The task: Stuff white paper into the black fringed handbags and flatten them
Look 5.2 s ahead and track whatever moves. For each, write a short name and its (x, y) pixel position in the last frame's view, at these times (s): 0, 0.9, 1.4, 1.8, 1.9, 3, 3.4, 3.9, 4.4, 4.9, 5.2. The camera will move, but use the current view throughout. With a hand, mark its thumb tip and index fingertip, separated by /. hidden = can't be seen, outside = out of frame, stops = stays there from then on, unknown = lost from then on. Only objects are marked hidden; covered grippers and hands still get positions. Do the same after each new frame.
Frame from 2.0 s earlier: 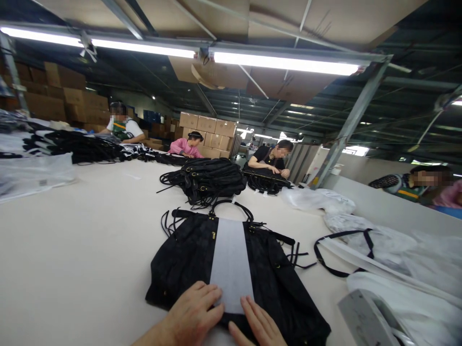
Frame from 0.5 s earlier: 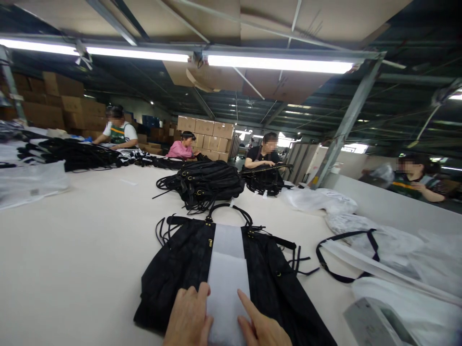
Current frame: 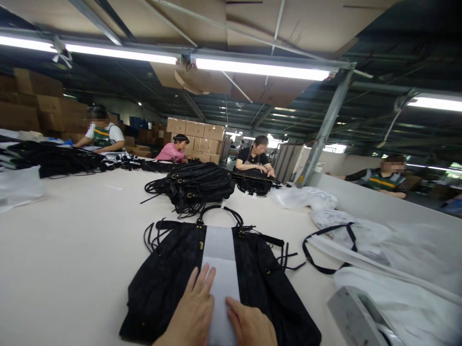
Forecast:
white paper strip: (220, 281) (223, 269) (219, 272) (220, 275) (220, 273) (220, 266) (219, 262) (219, 265) (219, 266) (222, 271) (220, 272)
piece of clear tape: hidden hidden outside (295, 331) (254, 292) (230, 261) (229, 259) (231, 261) (231, 257) (233, 260) (233, 260)
left hand: (209, 334)/(213, 310) (227, 292)/(228, 277) (228, 289)/(230, 267) (229, 297)/(231, 273) (230, 298)/(231, 273) (231, 298)/(232, 269) (232, 296)/(233, 271) (231, 294)/(234, 271) (231, 294)/(233, 269) (227, 284)/(225, 263) (228, 284)/(222, 278)
right hand: (237, 312)/(226, 302) outside outside unknown

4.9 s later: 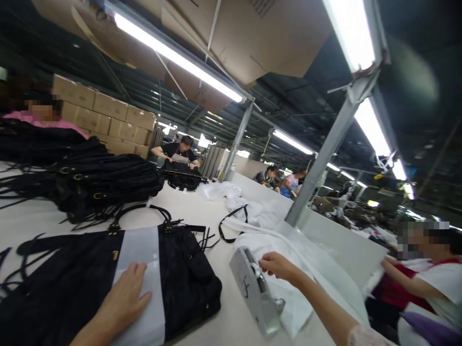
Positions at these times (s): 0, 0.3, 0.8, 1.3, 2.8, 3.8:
white paper strip: (141, 279) (140, 283) (138, 289) (124, 276) (120, 262) (69, 281)
left hand: (145, 290)/(145, 269) (146, 289)/(139, 286) (143, 292)/(139, 292) (144, 306)/(145, 285) (147, 305)/(140, 292) (125, 318)/(131, 302)
right hand: (260, 262)/(264, 269) (267, 283)/(272, 293) unknown

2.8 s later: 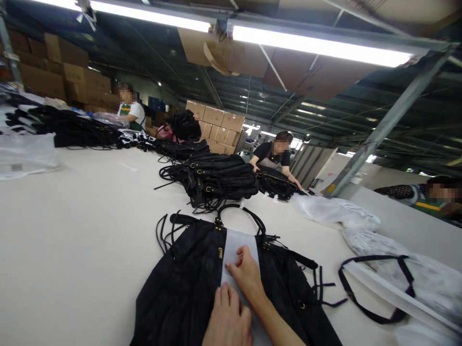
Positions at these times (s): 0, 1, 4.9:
black fringed handbag: (238, 291) (238, 291) (229, 273)
white paper strip: (241, 281) (218, 292) (218, 292)
left hand: (252, 335)/(242, 307) outside/(243, 327) (158, 305)/(161, 301)
right hand: (230, 263)/(235, 255) (195, 269)/(184, 268) (156, 334)/(150, 304)

